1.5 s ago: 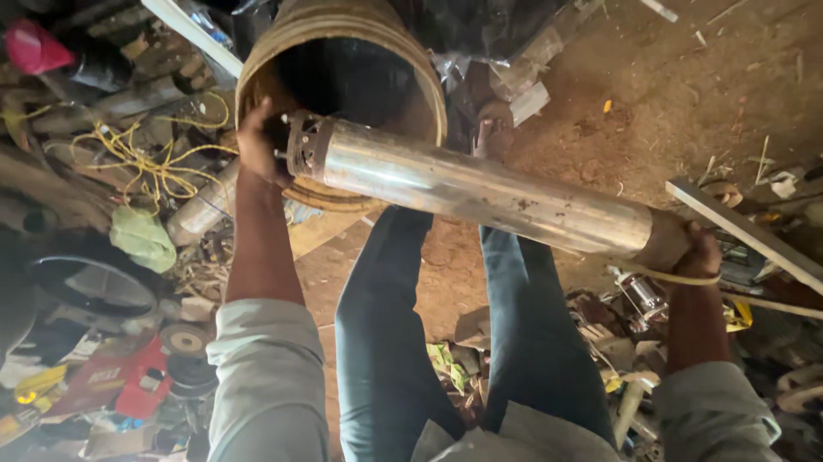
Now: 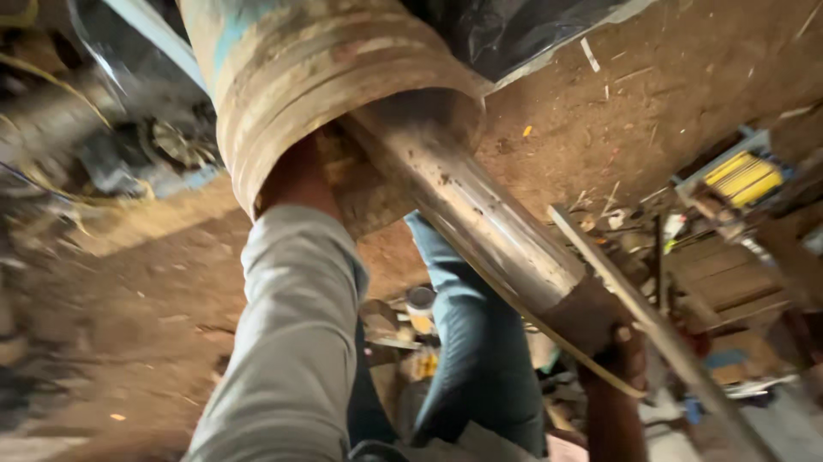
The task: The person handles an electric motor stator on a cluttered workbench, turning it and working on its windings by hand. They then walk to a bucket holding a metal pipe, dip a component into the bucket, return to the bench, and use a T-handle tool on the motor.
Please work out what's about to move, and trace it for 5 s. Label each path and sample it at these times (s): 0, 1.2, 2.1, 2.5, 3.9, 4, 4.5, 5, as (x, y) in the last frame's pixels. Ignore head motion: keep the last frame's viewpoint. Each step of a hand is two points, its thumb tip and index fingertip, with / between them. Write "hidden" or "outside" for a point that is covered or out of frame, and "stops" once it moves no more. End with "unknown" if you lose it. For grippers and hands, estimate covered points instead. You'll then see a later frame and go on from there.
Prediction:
steel cylindrical submersible pump: (469, 218) (386, 16) (136, 108) (2, 138) (95, 116) stops
dirty beige plastic bucket: (341, 103) (216, 61) (244, 98) (272, 100) stops
left hand: outside/(276, 7) (197, 40)/(63, 8) (121, 12)/outside (76, 205)/(85, 189) (262, 415)/(235, 402) (246, 425)/(217, 409) outside/(237, 454) outside/(262, 456)
right hand: (625, 337)/(606, 304) (427, 49)/outside (105, 230)/outside unknown

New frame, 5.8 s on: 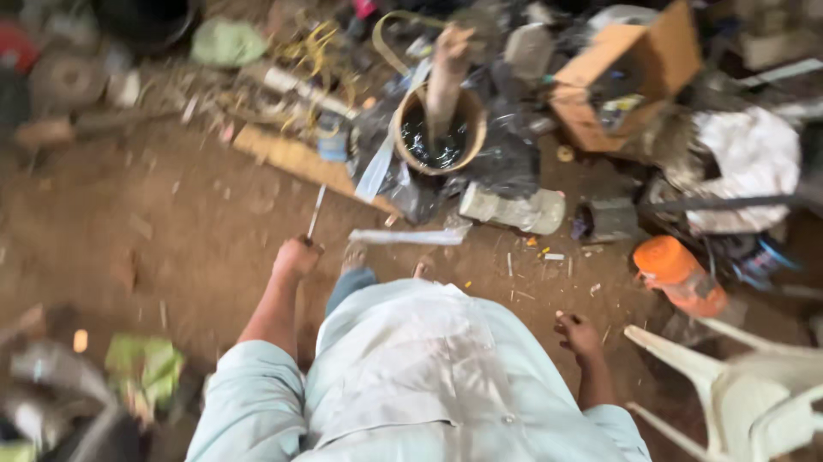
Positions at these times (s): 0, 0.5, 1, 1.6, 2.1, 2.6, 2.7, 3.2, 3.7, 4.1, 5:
left hand: (328, 243)/(315, 239) (268, 369)/(253, 379) (202, 347)/(197, 354) (177, 361)/(164, 371) (154, 300)/(152, 302) (226, 326)/(216, 326) (234, 326)/(224, 324) (284, 248)/(276, 241) (334, 244)/(325, 231) (434, 243)/(427, 231) (716, 354)/(712, 345)
right hand: (544, 304)/(546, 309) (488, 237)/(492, 239) (409, 247)/(419, 244) (365, 234)/(370, 227) (423, 303)/(440, 313) (463, 366)/(475, 378) (477, 378)/(484, 388) (458, 400)/(466, 411) (432, 435)/(434, 443) (480, 439)/(468, 449) outside

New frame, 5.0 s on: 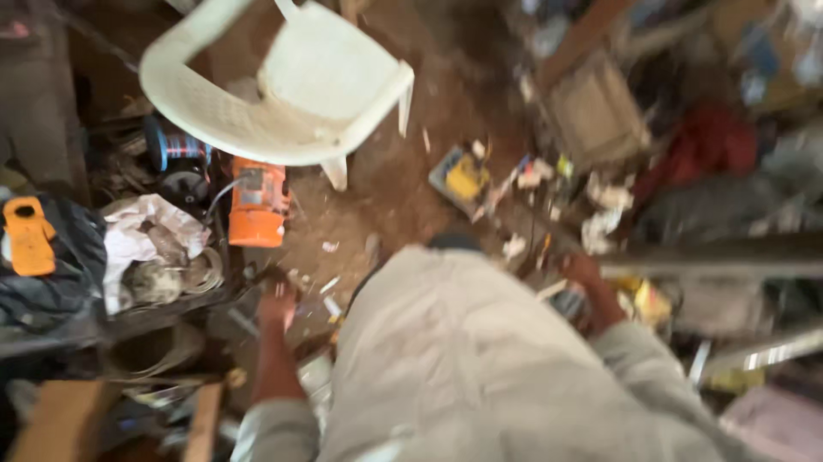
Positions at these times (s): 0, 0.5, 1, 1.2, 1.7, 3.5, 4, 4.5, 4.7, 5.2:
left hand: (302, 267)/(295, 262) (312, 129)/(303, 128) outside outside outside outside outside outside outside outside
right hand: (537, 238)/(544, 231) (523, 190)/(529, 191) (589, 2)/(597, 12) outside outside outside outside outside outside outside

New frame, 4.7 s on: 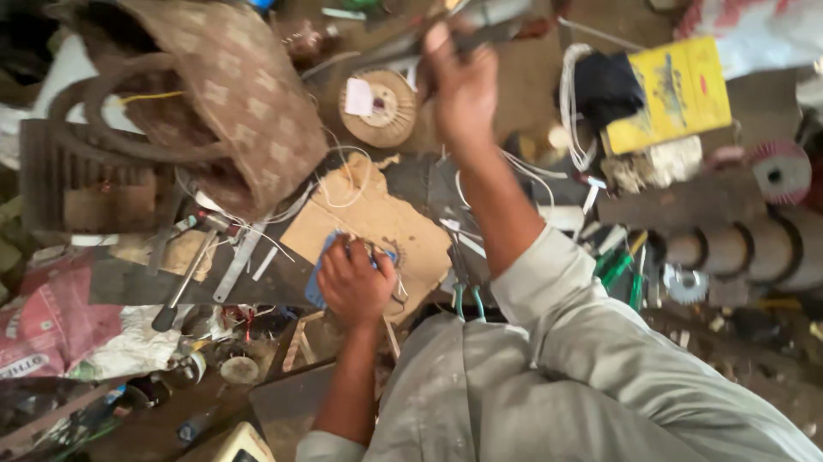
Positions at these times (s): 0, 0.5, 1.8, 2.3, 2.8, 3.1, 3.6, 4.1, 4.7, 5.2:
metal T-handle wrench: (431, 45) (442, 345) (249, 372) (298, 305) (325, 200) (352, 180) stops
small blue electric motor: (345, 269) (358, 297) stops
left hand: (375, 251)/(357, 242) (434, 282)/(380, 249) (304, 412)/(302, 389) (332, 357)/(321, 338) (330, 253)/(317, 251) (342, 227)/(329, 228) (345, 230)/(334, 228) stops
right hand: (432, 35)/(433, 52) (427, 451)/(402, 432) (582, 393)/(581, 401) (585, 368)/(584, 367) (569, 380)/(567, 381) (546, 399)/(545, 400) (532, 409)/(533, 408) stops

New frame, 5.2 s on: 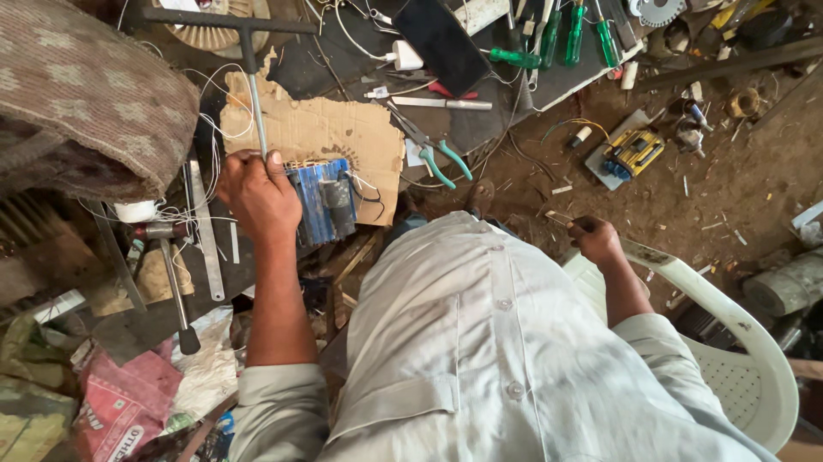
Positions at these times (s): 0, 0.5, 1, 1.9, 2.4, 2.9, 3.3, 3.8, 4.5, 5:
metal T-handle wrench: (255, 96) (253, 96) (254, 95) (258, 92) (255, 97) (298, 103) (432, 162) (456, 148) (436, 168) (418, 183)
small blue electric motor: (323, 200) (323, 200) (323, 200) (323, 200) (323, 200) (323, 200) (323, 200) (286, 183) (295, 190) (301, 179)
left hand: (277, 153)/(270, 159) (277, 154)/(270, 159) (276, 153)/(270, 160) (277, 151)/(271, 157) (275, 152)/(268, 158) (302, 152)/(285, 162) (400, 185)/(381, 180) (370, 187)/(347, 169) (348, 179)/(337, 158) (336, 178)/(319, 148)
right hand: (565, 221)/(567, 223) (562, 221)/(565, 223) (563, 221)/(565, 224) (566, 221)/(568, 222) (558, 218)/(560, 221) (553, 196)/(563, 182) (481, 151)/(480, 116) (554, 101)/(546, 111) (537, 161)/(526, 149) (496, 205)/(479, 176)

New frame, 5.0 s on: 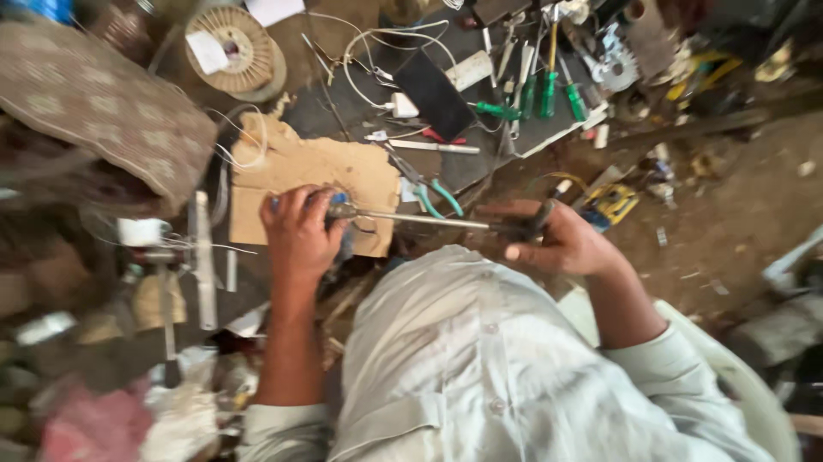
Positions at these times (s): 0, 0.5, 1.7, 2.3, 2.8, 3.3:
metal T-handle wrench: (437, 222) (448, 129) (377, 103) (364, 114) stops
small blue electric motor: (315, 221) (318, 226) (318, 227) (315, 232) (302, 235) (296, 231)
left hand: (349, 221)/(335, 192) (336, 201)/(300, 171) (333, 202)/(304, 181) (326, 211)/(296, 187) (304, 212)/(271, 190) (254, 188)/(206, 195)
right hand: (507, 246)/(490, 219) (482, 190)/(471, 182) (402, 196)/(383, 151) (429, 199)/(428, 153) (523, 241)/(530, 225) (566, 256)/(572, 248)

